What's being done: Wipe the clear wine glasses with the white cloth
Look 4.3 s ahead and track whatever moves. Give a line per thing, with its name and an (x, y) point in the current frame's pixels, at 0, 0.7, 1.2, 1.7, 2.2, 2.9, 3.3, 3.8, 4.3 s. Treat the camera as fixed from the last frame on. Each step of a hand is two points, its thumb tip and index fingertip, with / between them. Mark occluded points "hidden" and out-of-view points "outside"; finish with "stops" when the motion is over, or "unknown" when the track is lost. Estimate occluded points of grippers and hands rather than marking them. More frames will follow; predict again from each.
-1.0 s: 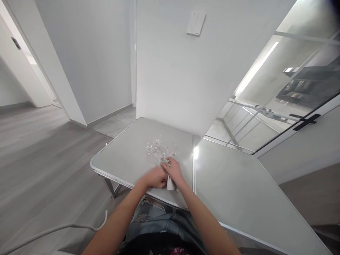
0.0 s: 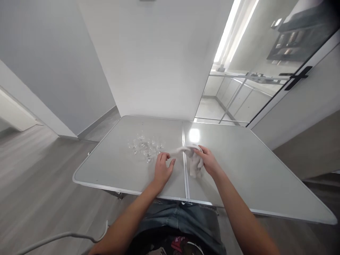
white cloth: (193, 160) (197, 147) (197, 144) (194, 144) (193, 144) (197, 148) (193, 147) stops
clear wine glass: (159, 147) (163, 146) (185, 145) (187, 148) stops
left hand: (174, 160)/(171, 159) (169, 146)/(162, 144) (184, 150)/(183, 143) (186, 152)/(185, 146) stops
right hand: (195, 149)/(194, 150) (201, 140)/(198, 138) (197, 148)/(199, 146) (197, 150)/(193, 141) (199, 149)/(192, 136) (202, 150)/(196, 135) (198, 151)/(191, 137) (197, 151)/(190, 137) unknown

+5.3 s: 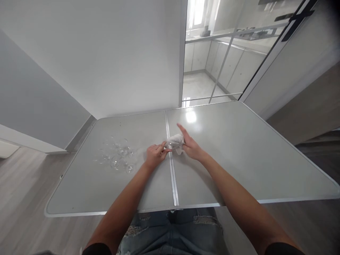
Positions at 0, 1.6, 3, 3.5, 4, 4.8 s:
white cloth: (177, 142) hidden (168, 131) (182, 142) (171, 150) (174, 155)
clear wine glass: (171, 145) (164, 140) (167, 141) (175, 144) (170, 140) (162, 141)
left hand: (169, 150)/(167, 143) (162, 142)/(166, 146) (168, 145)/(166, 153) (172, 151)/(170, 155) (171, 147)/(170, 152) (163, 145)/(164, 136)

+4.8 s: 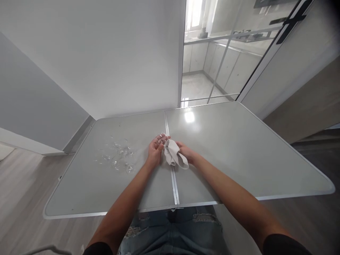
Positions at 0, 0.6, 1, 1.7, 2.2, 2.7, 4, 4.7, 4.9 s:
white cloth: (174, 154) (175, 155) (172, 152) (171, 152) (176, 154) (174, 155) (174, 154) (193, 133) (189, 136)
left hand: (163, 144)/(164, 136) (162, 145)/(163, 136) (165, 146)/(163, 136) (163, 145)/(162, 136) (163, 146)/(165, 136) (162, 145)/(164, 136) (168, 149)/(166, 136) (174, 143)/(167, 135) (169, 141)/(162, 134)
right hand: (170, 152)/(168, 151) (170, 149)/(171, 149) (172, 149)/(173, 150) (172, 149)/(172, 150) (171, 150)/(171, 152) (171, 148)/(172, 150) (171, 148)/(172, 149) (201, 129)/(202, 132) (199, 129)/(201, 133)

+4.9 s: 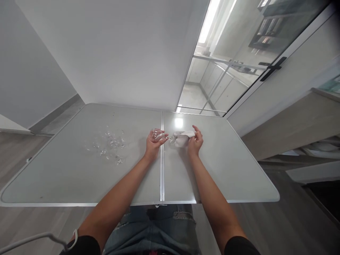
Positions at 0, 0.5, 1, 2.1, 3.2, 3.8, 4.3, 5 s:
white cloth: (183, 139) (171, 142) (170, 140) (169, 142) (167, 146) (169, 143) stops
clear wine glass: (161, 137) (161, 137) (156, 141) (157, 142) (154, 138) stops
left hand: (166, 139)/(160, 133) (167, 140)/(160, 132) (167, 138)/(165, 136) stops
right hand: (194, 134)/(194, 139) (174, 137)/(171, 135) (174, 137)/(172, 134) (174, 137)/(169, 136) (171, 140)/(166, 139) (172, 139)/(167, 136) (172, 139)/(167, 135) (168, 145)/(164, 134)

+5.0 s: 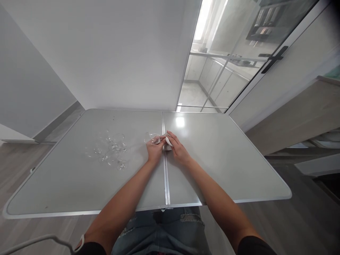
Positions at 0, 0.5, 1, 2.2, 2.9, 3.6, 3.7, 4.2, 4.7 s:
white cloth: (168, 144) (172, 146) hidden (178, 151) (178, 149) (180, 150) (182, 151) (182, 158) (163, 167)
clear wine glass: (154, 140) (155, 136) (154, 135) (177, 136) (178, 136) (174, 136) stops
left hand: (167, 138)/(165, 138) (168, 139)/(167, 140) (167, 138)/(165, 139) (171, 144)/(175, 140) (164, 146)/(167, 140) (172, 145)/(172, 142) (172, 146)/(172, 142) (164, 153)/(168, 149) (159, 168)/(160, 166)
right hand: (170, 146)/(166, 135) (174, 139)/(169, 138) unknown

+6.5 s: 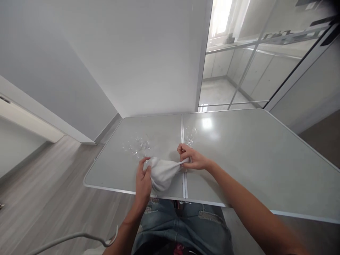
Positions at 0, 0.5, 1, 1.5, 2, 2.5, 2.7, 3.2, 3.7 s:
white cloth: (163, 173) (181, 180) (181, 162) (181, 159) (180, 156) (180, 153) (182, 156) (178, 152) (179, 151)
clear wine glass: (146, 152) (146, 152) (141, 157) (159, 163) (174, 152) stops
left hand: (151, 167)/(152, 162) (164, 175)/(158, 173) (148, 158)/(137, 155) (166, 165)/(160, 156) (173, 159)/(175, 145) (174, 157)/(171, 148) stops
right hand: (181, 165)/(184, 165) (184, 167)/(177, 162) (183, 153)/(190, 155) (183, 147)/(189, 151) (179, 159)/(179, 151) (185, 158)/(185, 155) (186, 156)/(188, 151) (186, 157)/(184, 153) (187, 157)/(184, 153)

